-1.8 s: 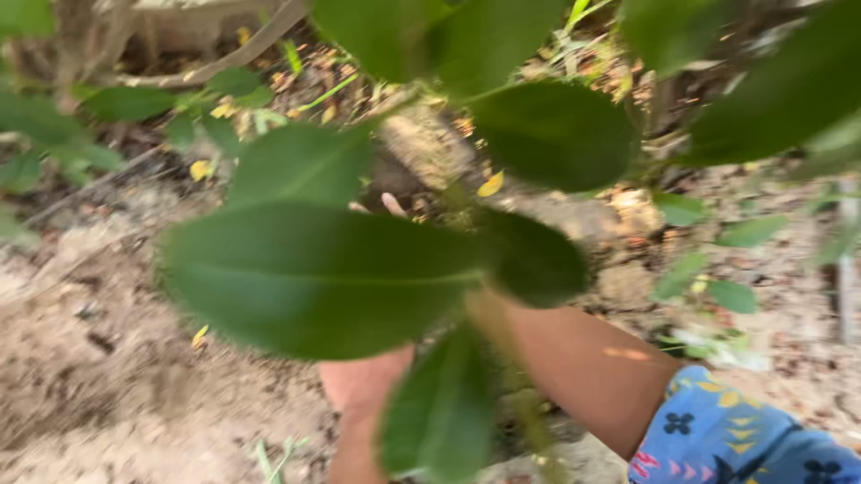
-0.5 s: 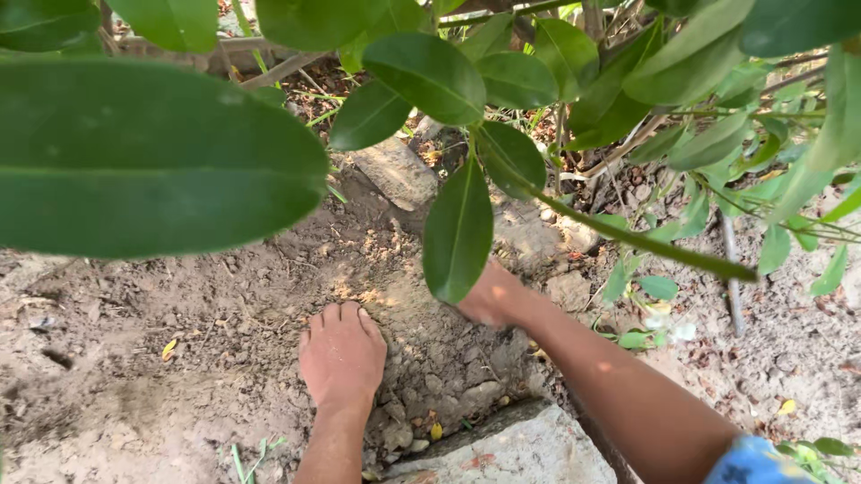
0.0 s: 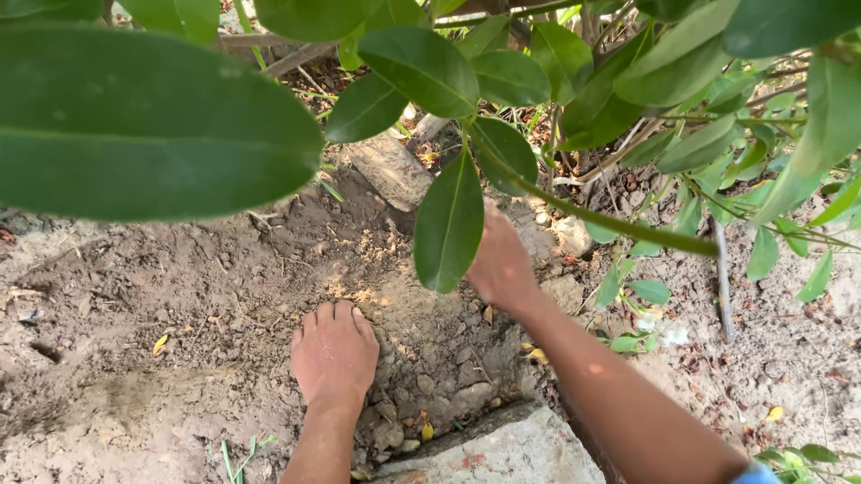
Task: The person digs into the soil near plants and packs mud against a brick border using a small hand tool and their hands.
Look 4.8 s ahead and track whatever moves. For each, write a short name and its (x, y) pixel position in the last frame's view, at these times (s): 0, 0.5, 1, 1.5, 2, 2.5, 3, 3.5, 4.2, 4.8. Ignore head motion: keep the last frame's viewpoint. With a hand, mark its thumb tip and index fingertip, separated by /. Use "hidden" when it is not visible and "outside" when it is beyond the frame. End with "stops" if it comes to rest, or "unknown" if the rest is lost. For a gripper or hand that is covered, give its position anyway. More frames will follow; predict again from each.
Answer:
muddy hand trowel with wooden handle: (393, 165) (393, 165) (393, 165) (393, 165) (393, 165) (393, 165) (371, 160) (414, 181) (538, 97) (564, 148)
left hand: (356, 313)/(346, 314) (360, 316)/(347, 314) (286, 305)/(270, 298) (304, 324)/(269, 303) (287, 329)/(271, 315) (287, 331)/(278, 324) (296, 329)/(284, 319) (384, 324)/(363, 297) (407, 289)/(368, 285) (410, 289)/(381, 261)
right hand: (444, 254)/(453, 257) (397, 297)/(406, 274) (351, 366)/(351, 301) (333, 303)/(326, 269) (371, 221)/(366, 175) (378, 204)/(410, 136) (434, 153)/(443, 108) (456, 217)/(451, 187) (413, 163)/(412, 154) (409, 104)/(422, 83)

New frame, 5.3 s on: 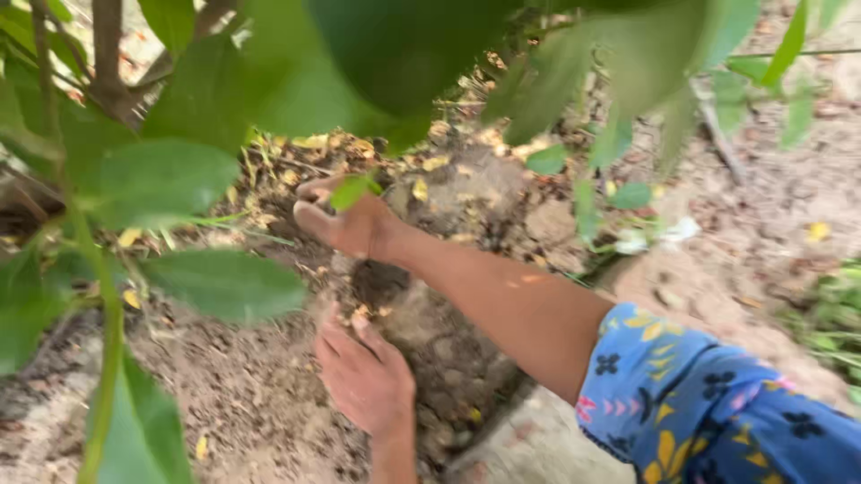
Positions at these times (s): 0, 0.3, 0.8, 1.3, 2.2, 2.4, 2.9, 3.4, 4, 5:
muddy hand trowel with wooden handle: (291, 203) (307, 192) (270, 265) (233, 336) (334, 253) (342, 257) (267, 203) hidden hidden hidden
left hand: (361, 321)/(332, 308) (361, 320)/(328, 310) (328, 353)/(308, 345) (291, 401)/(260, 401) (334, 337)/(301, 319) (335, 343)/(302, 324) (351, 340)/(319, 328) (343, 343)/(301, 321) (335, 342)/(316, 334) (352, 339)/(325, 321)
right hand: (296, 209)/(301, 199) (264, 165)/(269, 168) (241, 323)/(247, 290) (186, 309)/(178, 282) (334, 161)/(331, 175) (332, 180)/(348, 197) (267, 144)/(280, 145) (271, 237)/(281, 226) (286, 206)/(291, 205) (362, 137)/(359, 163)

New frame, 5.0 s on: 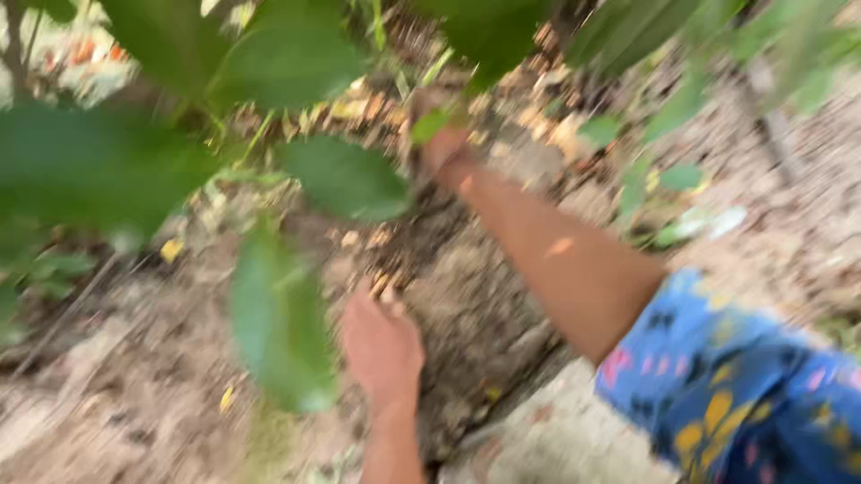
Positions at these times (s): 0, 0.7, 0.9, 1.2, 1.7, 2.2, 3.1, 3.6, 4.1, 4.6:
muddy hand trowel with wooden handle: hidden (277, 235) (302, 279) (331, 276) (338, 282) (342, 279) (350, 275) (335, 274) (385, 299) hidden
left hand: (393, 298)/(367, 279) (383, 273)/(301, 293) (351, 279)/(291, 296) (364, 275)/(326, 289) (367, 274)/(330, 291) (367, 275)/(323, 281) (383, 284)/(358, 268) (342, 351)/(326, 318) outside/(308, 440) (308, 418)/(302, 413)
right hand: (414, 97)/(410, 124) (249, 240)/(262, 260) (259, 252)/(256, 261) (371, 252)/(362, 239) (413, 273)/(412, 257) (464, 255)/(453, 226) (386, 306)/(356, 229) (327, 280)/(333, 267) (361, 305)/(376, 304) (256, 312)/(251, 315)

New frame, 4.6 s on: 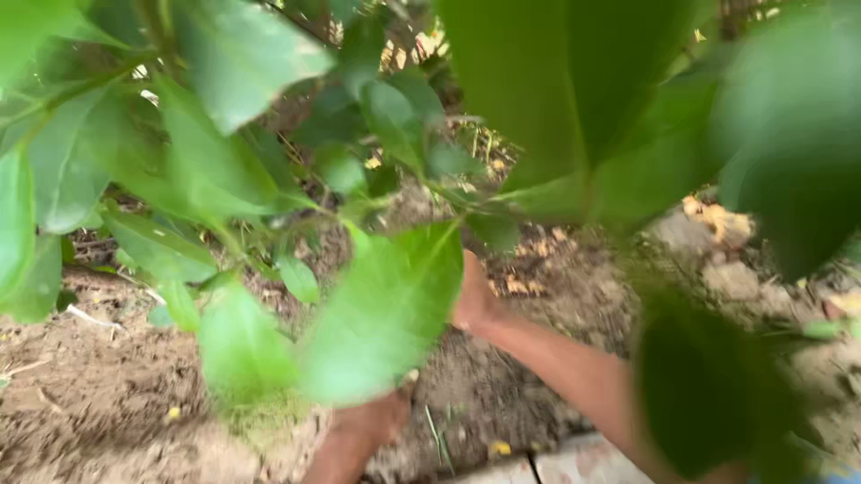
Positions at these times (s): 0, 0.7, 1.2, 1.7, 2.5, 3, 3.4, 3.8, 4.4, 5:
muddy hand trowel with wooden handle: hidden hidden (390, 352) (394, 347) (532, 266) (584, 231) (579, 235) (546, 235) (569, 235) (588, 236)
left hand: (405, 375)/(396, 369) (400, 399)/(375, 361) (421, 386)/(347, 334) (424, 382)/(346, 330) (477, 355)/(457, 284) (532, 330)/(535, 277) (526, 325)/(517, 277) (542, 288)/(526, 256) (504, 302)/(486, 270) (508, 273)/(480, 235)
right hand: (410, 270)/(405, 271) (410, 304)/(404, 310) (395, 306)/(414, 336) (400, 299)/(409, 322) (570, 201)/(573, 224) (611, 203)/(623, 174) (614, 235)/(607, 190) (583, 238)/(569, 213) (575, 244)/(558, 239) (607, 199)/(625, 187)

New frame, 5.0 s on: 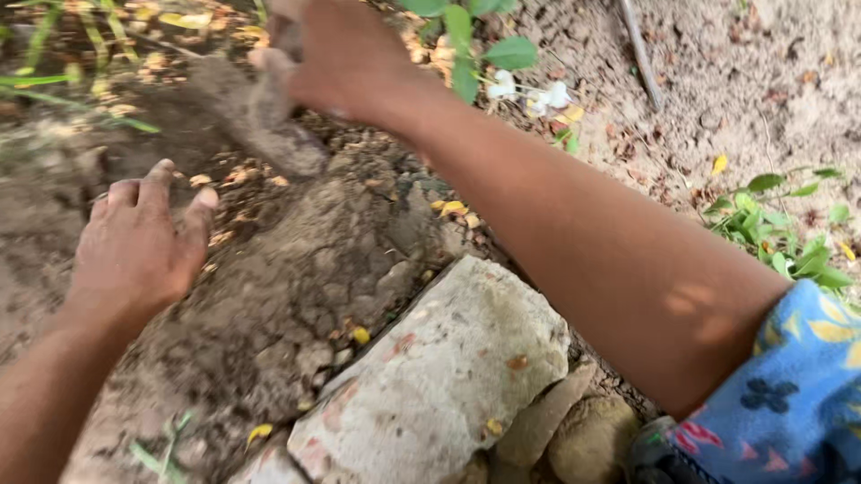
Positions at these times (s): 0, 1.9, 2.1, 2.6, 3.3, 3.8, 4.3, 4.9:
muddy hand trowel with wooden handle: (266, 118) (261, 99) (287, 104) (177, 60) (221, 69) (215, 99) (244, 95) hidden
left hand: (204, 204)/(155, 167) (283, 176)/(257, 167) (281, 180)/(252, 168) (279, 188)/(247, 178) (278, 192)/(253, 179) (284, 187)/(255, 174) (282, 189)/(257, 179) (300, 210)/(277, 202)
right hand: (255, 57)/(280, 35) (256, 35)/(272, 46) outside/(284, 19) (136, 28)/(168, 80) outside outside/(211, 33) (213, 17)/(228, 31) outside/(238, 4)

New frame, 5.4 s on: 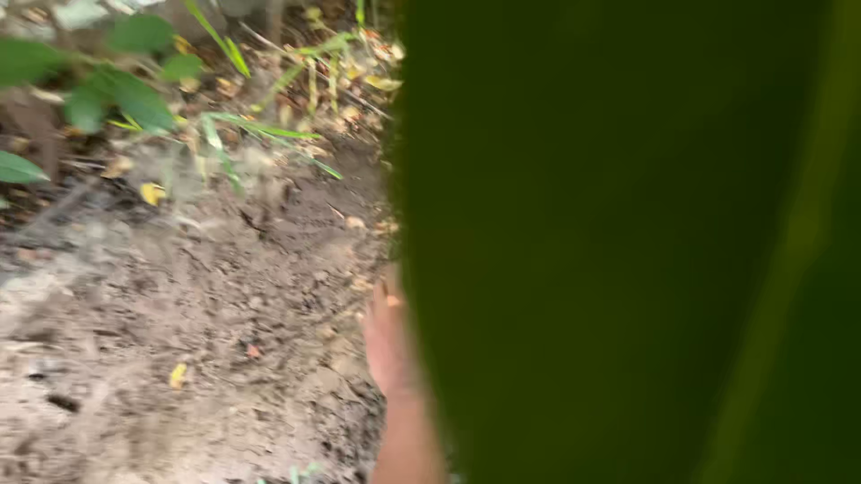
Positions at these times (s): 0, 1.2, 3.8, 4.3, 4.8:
muddy hand trowel with wooden handle: hidden (380, 113) hidden (438, 177) (398, 175)
left hand: (437, 277)/(414, 261) (439, 278)/(410, 239) (438, 276)/(412, 242) (437, 274)/(398, 225) (439, 277)/(396, 219)
right hand: (437, 132)/(442, 147) (390, 90)/(403, 103) unknown

